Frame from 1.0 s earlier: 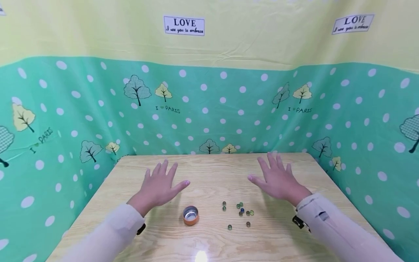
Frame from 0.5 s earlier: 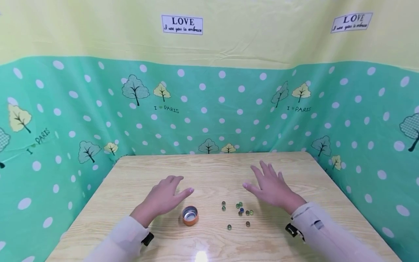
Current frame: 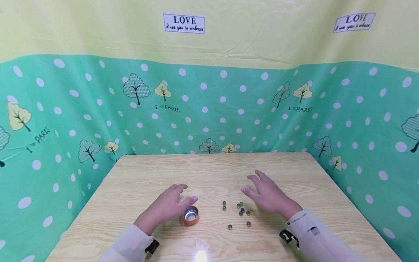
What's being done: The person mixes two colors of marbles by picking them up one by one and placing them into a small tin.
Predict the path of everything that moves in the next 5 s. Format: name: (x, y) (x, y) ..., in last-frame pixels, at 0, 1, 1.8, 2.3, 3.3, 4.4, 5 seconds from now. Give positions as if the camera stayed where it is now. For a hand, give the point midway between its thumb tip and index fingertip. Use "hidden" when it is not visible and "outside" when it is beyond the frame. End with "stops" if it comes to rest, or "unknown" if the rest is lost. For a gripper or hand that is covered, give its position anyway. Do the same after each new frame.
blue glass marble: (242, 210) (242, 210) (242, 210) (242, 210) (243, 209) (241, 201) (233, 197)
left hand: (189, 193) (193, 219) (190, 222) (194, 222) (194, 221) (194, 221) (196, 218)
right hand: (243, 183) (239, 198) (238, 205) (241, 204) (242, 212) (240, 204) (232, 201)

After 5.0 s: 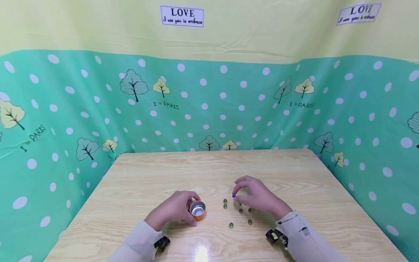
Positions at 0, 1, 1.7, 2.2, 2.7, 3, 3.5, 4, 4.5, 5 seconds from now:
blue glass marble: (234, 196) (219, 196) (210, 199) (207, 201) (206, 201) (206, 202) (207, 203) (197, 208) stops
left hand: (196, 217) (201, 212) stops
right hand: (232, 200) (215, 200) (207, 203) (204, 205) (204, 206) (204, 207) (204, 206) (205, 205) (210, 202) (215, 198)

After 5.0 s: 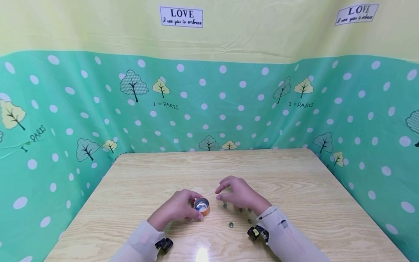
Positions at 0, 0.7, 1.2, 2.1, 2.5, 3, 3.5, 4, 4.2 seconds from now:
right hand: (215, 197) (222, 195) (224, 199) (223, 203) (223, 204) (223, 204) (222, 201) (220, 200) (219, 199)

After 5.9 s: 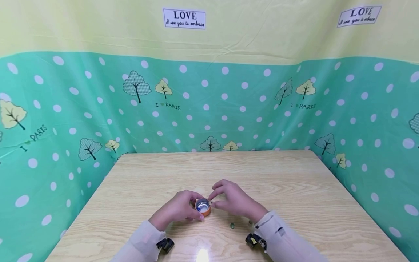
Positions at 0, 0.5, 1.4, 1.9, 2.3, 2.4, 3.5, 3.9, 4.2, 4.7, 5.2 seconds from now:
right hand: (207, 205) (206, 207) (205, 208) (208, 205) (213, 206) (214, 206) (236, 204) (244, 200) (249, 201) (254, 211) (256, 214)

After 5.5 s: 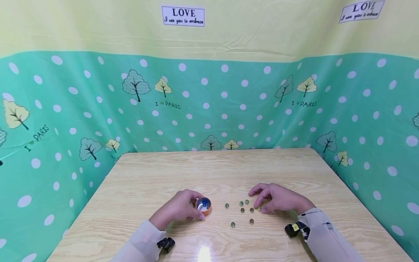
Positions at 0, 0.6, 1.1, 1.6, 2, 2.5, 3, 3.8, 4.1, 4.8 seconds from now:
light green glass marble: (259, 209) (257, 207) (256, 202) (255, 199) (249, 196) (241, 191) (234, 191) (220, 190) (215, 192) (209, 198)
right hand: (257, 212) (255, 210) (255, 205) (255, 204) (248, 198) (239, 193) (233, 193) (218, 193) (213, 195) (206, 202)

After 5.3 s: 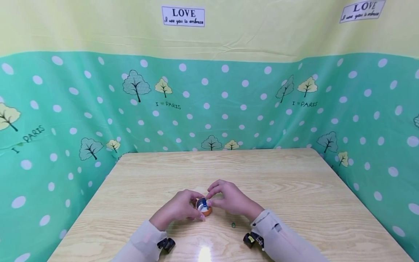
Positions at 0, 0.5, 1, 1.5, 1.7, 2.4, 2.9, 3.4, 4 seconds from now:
light green glass marble: (208, 200) (207, 201) (204, 210) stops
right hand: (204, 204) (203, 204) (204, 204) (206, 205) (207, 206) (210, 206) (219, 205) (227, 198) (237, 199)

